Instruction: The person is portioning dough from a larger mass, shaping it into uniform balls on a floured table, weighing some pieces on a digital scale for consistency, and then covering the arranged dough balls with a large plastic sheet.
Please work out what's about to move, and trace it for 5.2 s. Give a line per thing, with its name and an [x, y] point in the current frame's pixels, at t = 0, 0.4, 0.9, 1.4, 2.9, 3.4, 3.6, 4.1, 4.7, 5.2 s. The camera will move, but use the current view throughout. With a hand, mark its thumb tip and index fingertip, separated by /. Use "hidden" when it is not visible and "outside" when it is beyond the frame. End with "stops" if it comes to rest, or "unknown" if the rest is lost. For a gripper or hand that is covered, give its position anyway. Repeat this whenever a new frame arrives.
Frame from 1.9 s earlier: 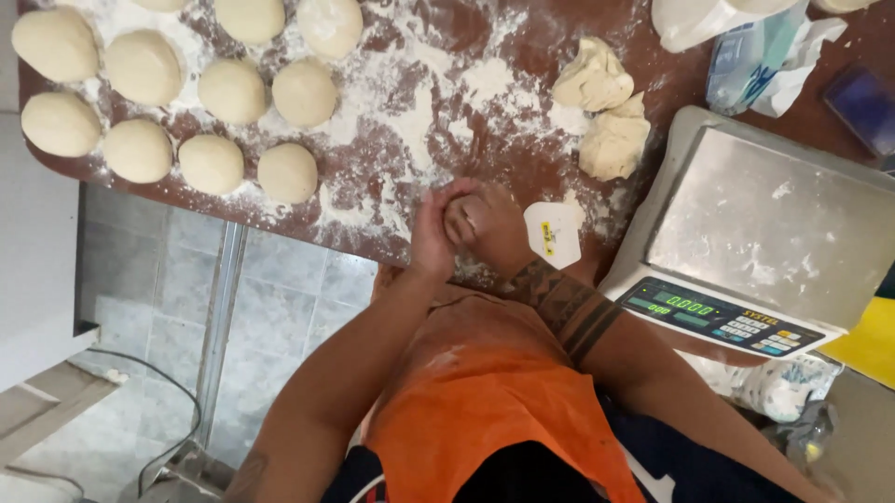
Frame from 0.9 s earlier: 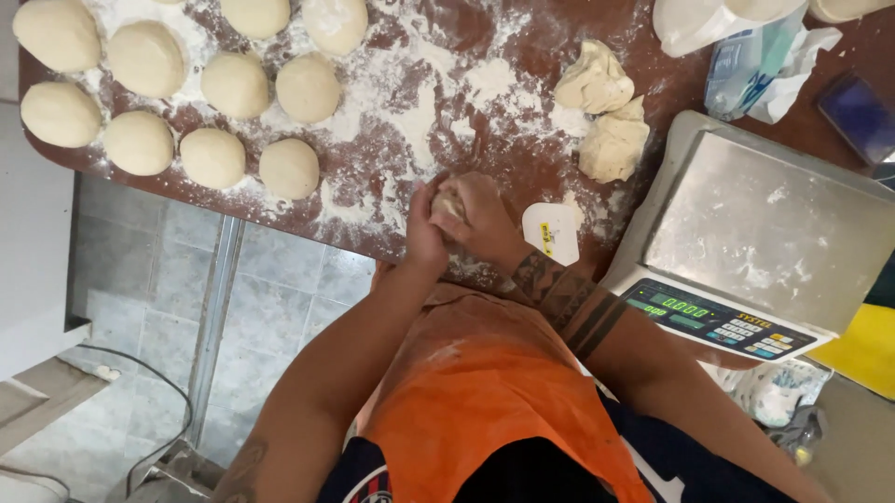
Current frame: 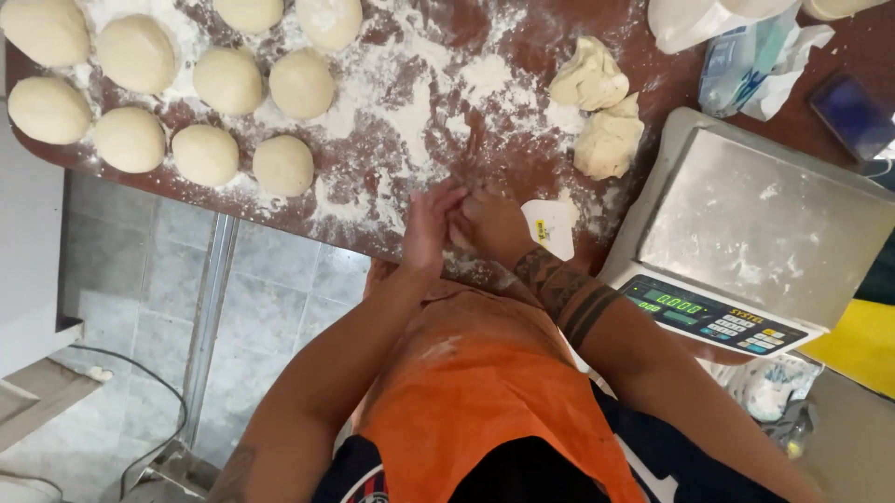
dough ball: [463, 228] [470, 227] [470, 239] [454, 194] outside stops
dough piece: [589, 77] [589, 77] [589, 77] [589, 77] [589, 77] [561, 89] [498, 176] [499, 215] [494, 223] [477, 209]
left hand: [415, 191]/[452, 181] [423, 183]/[457, 178] [427, 192]/[455, 189] [460, 185]/[432, 152] [427, 63]/[417, 35] [413, 160]/[412, 146] [481, 150]/[468, 139] [481, 189]/[451, 178] [469, 185]/[476, 192] [460, 177]/[459, 178]
right hand: [444, 216]/[465, 217] [455, 214]/[472, 217] [455, 204]/[473, 219] [531, 206]/[522, 208] [579, 150]/[599, 128] [567, 102]/[592, 77] [524, 151]/[505, 154] [542, 182]/[506, 206] [516, 222]/[514, 193] [526, 201]/[498, 168]

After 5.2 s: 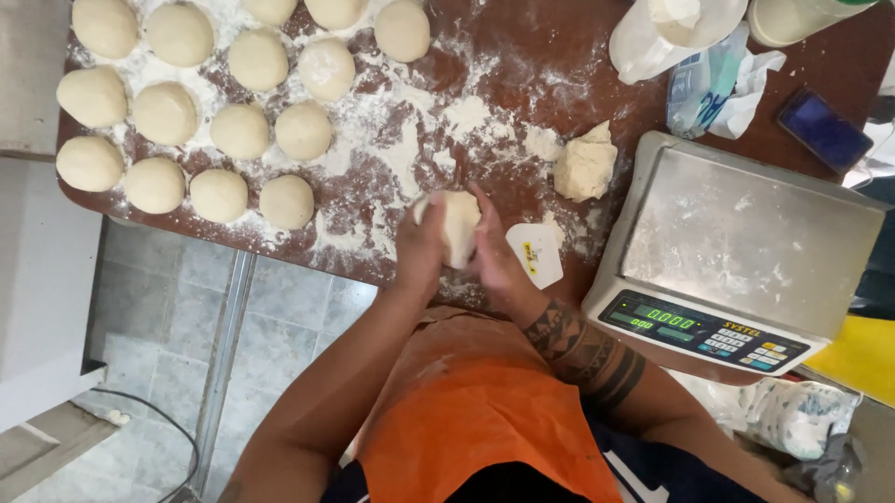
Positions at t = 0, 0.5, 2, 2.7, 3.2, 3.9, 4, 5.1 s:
dough piece: [452, 225] [458, 238] [439, 227] [453, 232] [441, 227] [466, 242] [468, 242] [487, 249]
left hand: [434, 196]/[437, 200] [427, 210]/[420, 211] [418, 204]/[438, 217] [425, 205]/[440, 212] [424, 195]/[438, 207] [453, 233]/[445, 216] [451, 236]/[443, 225] [421, 236]/[426, 234]
right hand: [488, 211]/[470, 188] [451, 205]/[453, 225] [444, 220]/[439, 200] [444, 221]/[448, 211] [440, 205]/[433, 196] [462, 212]/[459, 212] [467, 212]/[464, 211] [497, 220]/[495, 214]

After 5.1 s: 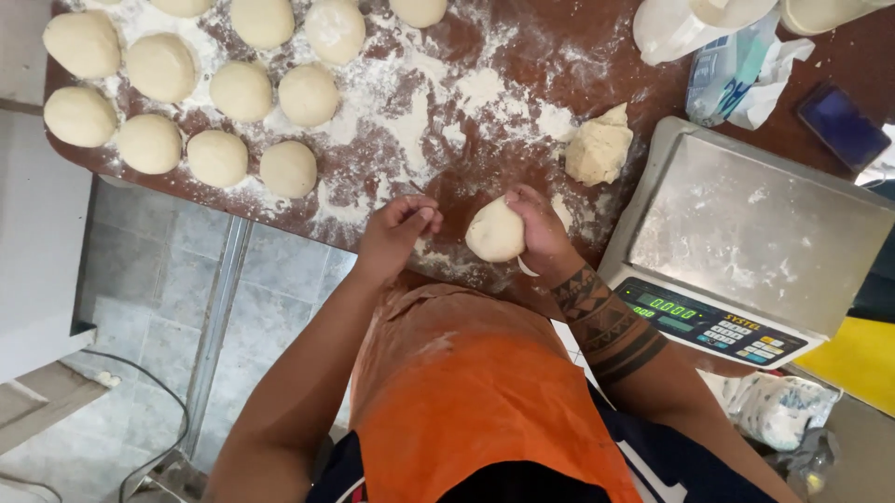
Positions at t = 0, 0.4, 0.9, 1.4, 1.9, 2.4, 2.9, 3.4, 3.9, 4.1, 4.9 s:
dough piece: [495, 231] [510, 254] [479, 243] [434, 230] [439, 235] [463, 227] [456, 234] [445, 215] [455, 216] [466, 229] [464, 228]
left hand: [427, 213]/[433, 211] [369, 282]/[369, 285] [329, 255]/[326, 245] [399, 209]/[431, 178] [414, 204]/[449, 207] [428, 195]/[440, 196] [420, 198]/[443, 195] [426, 187]/[451, 188] [432, 185]/[463, 177] [427, 194]/[453, 191] [419, 187]/[446, 182]
right hand: [507, 201]/[505, 195] [519, 218]/[512, 217] [497, 208]/[491, 208] [418, 264]/[428, 201] [420, 245]/[427, 203] [458, 217]/[465, 216] [444, 231]/[449, 224] [437, 222]/[442, 201] [429, 221]/[446, 194] [449, 220]/[463, 229] [449, 220]/[458, 225]

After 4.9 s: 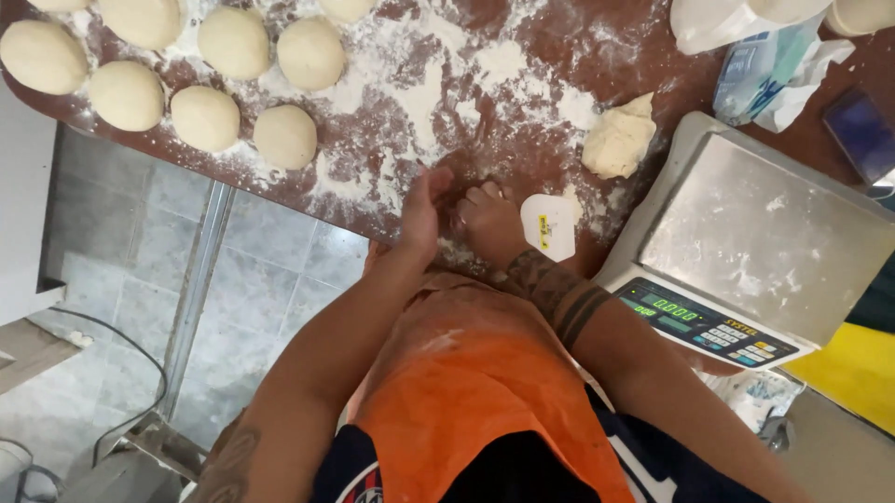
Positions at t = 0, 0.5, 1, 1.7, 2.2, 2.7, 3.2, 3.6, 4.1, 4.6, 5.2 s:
dough piece: [473, 217] [469, 193] [468, 188] [466, 164] [461, 177] [438, 173] [455, 186] [457, 191] [467, 204] [451, 191] [456, 181]
left hand: [428, 171]/[455, 167] [426, 148]/[450, 150] [415, 138]/[439, 136] [427, 125]/[466, 116] [425, 128]/[442, 123] [419, 144]/[440, 140] [416, 146]/[460, 143] [422, 148]/[463, 146] [424, 170]/[458, 162] [452, 178]/[437, 162] [465, 184]/[435, 161]
right hand: [457, 208]/[466, 214] [468, 179]/[477, 179] [456, 172]/[466, 170] [455, 154]/[473, 158] [461, 167]/[471, 167] [429, 180]/[443, 171] [432, 185]/[458, 172] [445, 182]/[467, 178] [455, 196]/[472, 198] [512, 211]/[500, 197] [545, 241]/[535, 232]

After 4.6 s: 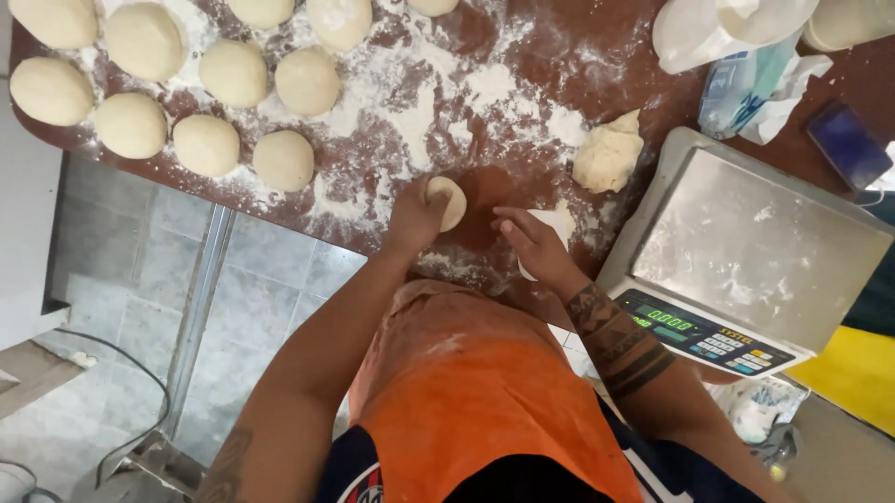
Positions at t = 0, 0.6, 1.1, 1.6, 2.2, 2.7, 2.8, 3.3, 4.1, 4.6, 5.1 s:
dough piece: [443, 204] [447, 194] [424, 111] [402, 60] stops
dough piece: [607, 155] [607, 155] [607, 155] [608, 153] [522, 200] [482, 224] [471, 232] [449, 229] [466, 225] [465, 199] [449, 203]
left hand: [444, 191]/[430, 175] [457, 197]/[428, 175] [431, 98]/[405, 86] [404, 98]/[381, 76] [491, 191]/[476, 175] [490, 204]/[465, 171] [483, 209]/[469, 181] [434, 188]/[436, 178] [421, 179]/[417, 173] [442, 167]/[452, 189] [446, 161]/[447, 180]
right hand: [502, 223]/[490, 209] [535, 251]/[527, 243] [546, 257]/[545, 250] [579, 193]/[604, 172] [558, 184]/[538, 173] [510, 203]/[502, 200] [499, 195]/[484, 193] [468, 197]/[457, 199] [443, 211]/[456, 218] [468, 194]/[476, 181] [473, 174]/[477, 156]

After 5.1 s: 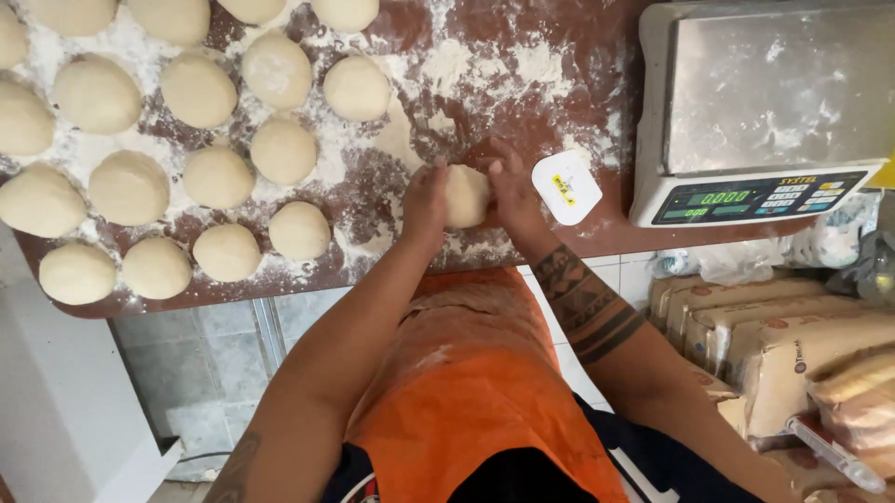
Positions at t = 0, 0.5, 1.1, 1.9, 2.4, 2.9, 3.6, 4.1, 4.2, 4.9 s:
dough piece: [464, 196] [479, 212] [478, 216] [472, 203] [467, 216] [466, 237] [468, 221] [465, 229] [453, 205] [461, 238]
left hand: [449, 162]/[455, 177] [475, 176]/[466, 173] [467, 176]/[467, 191] [455, 163]/[470, 185] [440, 181]/[452, 188] [432, 179]/[461, 181] [429, 180]/[465, 176] [440, 180]/[462, 181] [436, 180]/[461, 178] [434, 181]/[454, 185]
right hand: [482, 162]/[474, 142] [472, 192]/[477, 197] [465, 198]/[481, 195] [483, 189]/[494, 160] [464, 215]/[464, 197] [454, 220]/[467, 217] [454, 207]/[471, 213] [453, 211]/[468, 212] [449, 217]/[461, 205] [443, 225]/[456, 223]

